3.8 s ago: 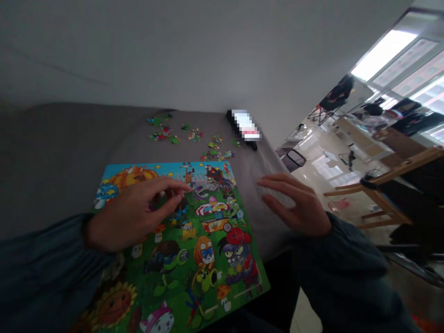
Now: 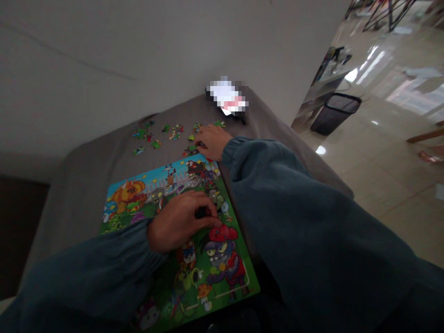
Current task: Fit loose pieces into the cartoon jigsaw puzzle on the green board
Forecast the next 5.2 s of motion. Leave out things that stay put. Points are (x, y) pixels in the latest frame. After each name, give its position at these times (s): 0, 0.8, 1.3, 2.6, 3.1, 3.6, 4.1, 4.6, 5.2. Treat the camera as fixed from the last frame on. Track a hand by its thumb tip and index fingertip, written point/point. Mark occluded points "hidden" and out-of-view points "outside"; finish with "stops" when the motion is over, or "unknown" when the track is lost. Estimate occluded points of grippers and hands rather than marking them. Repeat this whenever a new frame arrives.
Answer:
green jigsaw piece: hidden hidden hidden hidden hidden hidden (187, 149) (129, 200) (131, 196)
multicolored jigsaw piece: hidden hidden hidden hidden hidden hidden (186, 152) (130, 198) (145, 187)
left hand: (221, 223)/(215, 222) (220, 223)/(211, 225) (219, 221)/(210, 224) (218, 218)/(207, 221) (134, 185)/(133, 191) (130, 185)/(135, 180) unknown
right hand: (199, 147)/(196, 147) (199, 147)/(196, 147) (199, 147)/(196, 147) (199, 148)/(196, 147) (198, 148)/(194, 148) (188, 155)/(182, 147) (187, 150)/(187, 148) (134, 201)/(125, 196) (143, 191)/(142, 183)

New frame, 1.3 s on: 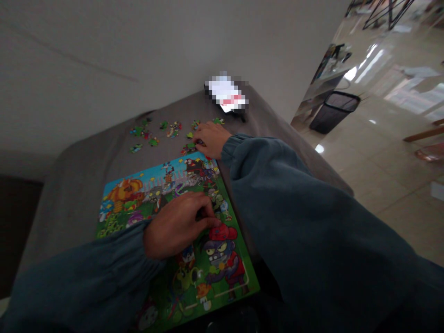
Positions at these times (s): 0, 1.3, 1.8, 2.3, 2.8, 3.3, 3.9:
green jigsaw piece: hidden hidden hidden hidden (185, 146) (125, 199) (128, 195)
multicolored jigsaw piece: hidden hidden hidden hidden (184, 150) (127, 197) (142, 185)
left hand: (218, 220)/(209, 223) (217, 217)/(206, 220) (130, 183)/(129, 189) (127, 184)/(132, 179) unknown
right hand: (198, 145)/(195, 145) (197, 145)/(194, 145) (196, 146)/(193, 145) (186, 153)/(180, 144) (185, 148)/(185, 146) (130, 200)/(121, 195) (140, 190)/(139, 181)

